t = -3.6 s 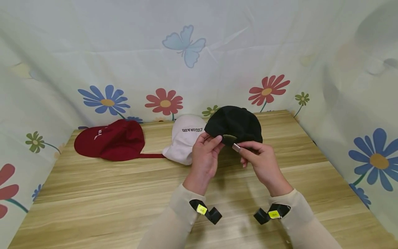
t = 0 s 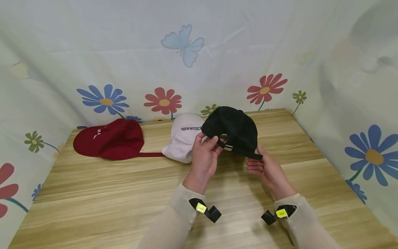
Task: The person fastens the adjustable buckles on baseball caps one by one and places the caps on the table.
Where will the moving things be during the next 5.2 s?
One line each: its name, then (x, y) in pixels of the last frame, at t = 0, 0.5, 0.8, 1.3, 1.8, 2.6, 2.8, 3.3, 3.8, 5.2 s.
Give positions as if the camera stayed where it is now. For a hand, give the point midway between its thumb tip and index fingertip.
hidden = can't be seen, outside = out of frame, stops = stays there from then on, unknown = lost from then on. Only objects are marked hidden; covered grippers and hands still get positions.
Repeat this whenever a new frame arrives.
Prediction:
black baseball cap with white R: (230, 129) (228, 131) (232, 139) (244, 135) (250, 130) (254, 131) (252, 133) (252, 134) (250, 134) (248, 135)
left hand: (210, 134) (208, 133) (206, 134) (209, 131) (217, 137) (225, 137) (224, 138) stops
right hand: (248, 151) (244, 152) (248, 153) (258, 146) (268, 136) (271, 133) (269, 135) (267, 138) (267, 139) (269, 130)

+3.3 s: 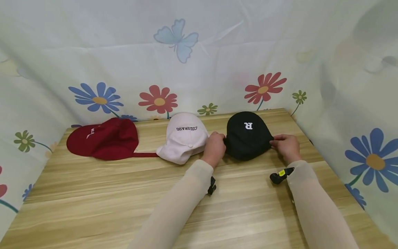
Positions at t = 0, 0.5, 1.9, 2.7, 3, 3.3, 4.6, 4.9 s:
black baseball cap with white R: (248, 136) (246, 135) (242, 138) (227, 140) stops
left hand: (219, 140) (217, 140) (217, 138) (203, 132) (189, 130) (175, 129) (127, 144) (130, 148)
right hand: (266, 139) (266, 140) (267, 131) (239, 116) (226, 116) (216, 118) (177, 128) (171, 132)

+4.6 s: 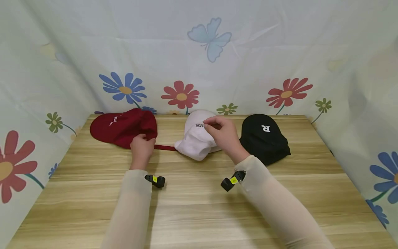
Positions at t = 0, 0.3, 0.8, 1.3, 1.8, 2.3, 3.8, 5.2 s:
dark red baseball cap: (126, 128) (126, 128) (125, 127) (121, 123) (124, 121) (138, 121) (141, 122) (135, 118)
left hand: (148, 136) (150, 140) (144, 143) (133, 134) (125, 130) (127, 129) (119, 127) (106, 126)
right hand: (200, 124) (194, 128) (182, 134) (177, 137) (170, 137) (168, 137) (159, 134) (158, 128)

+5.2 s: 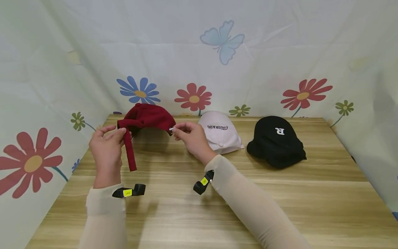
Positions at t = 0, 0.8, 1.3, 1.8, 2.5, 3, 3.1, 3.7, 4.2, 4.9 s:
dark red baseball cap: (148, 119) (158, 119) (160, 116) (159, 119) (160, 118) (156, 115) (155, 115) (152, 122) (152, 119) (150, 126)
left hand: (122, 127) (136, 132) (141, 132) (140, 132) (137, 129) (137, 126) (136, 126) (129, 127) (128, 126) (126, 132)

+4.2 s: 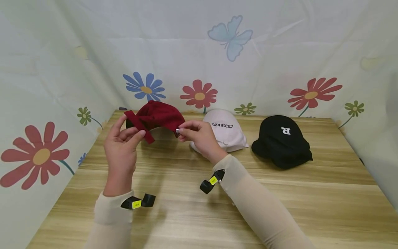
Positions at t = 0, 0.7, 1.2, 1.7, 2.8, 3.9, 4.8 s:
dark red baseball cap: (157, 116) (155, 123) (156, 122) (160, 124) (158, 133) (161, 115) (162, 106)
left hand: (134, 122) (132, 128) (131, 126) (141, 132) (147, 148) (146, 117) (156, 106)
right hand: (176, 129) (175, 130) (176, 129) (177, 128) (179, 129) (179, 128) (181, 119)

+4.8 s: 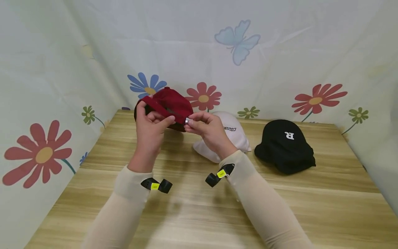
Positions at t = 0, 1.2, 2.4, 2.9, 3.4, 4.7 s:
dark red baseball cap: (167, 107) (166, 111) (166, 115) stops
left hand: (161, 106) (163, 112) (164, 115) (165, 117) (153, 117) (148, 118)
right hand: (186, 120) (185, 121) (184, 122) (184, 125) (184, 129) (185, 132)

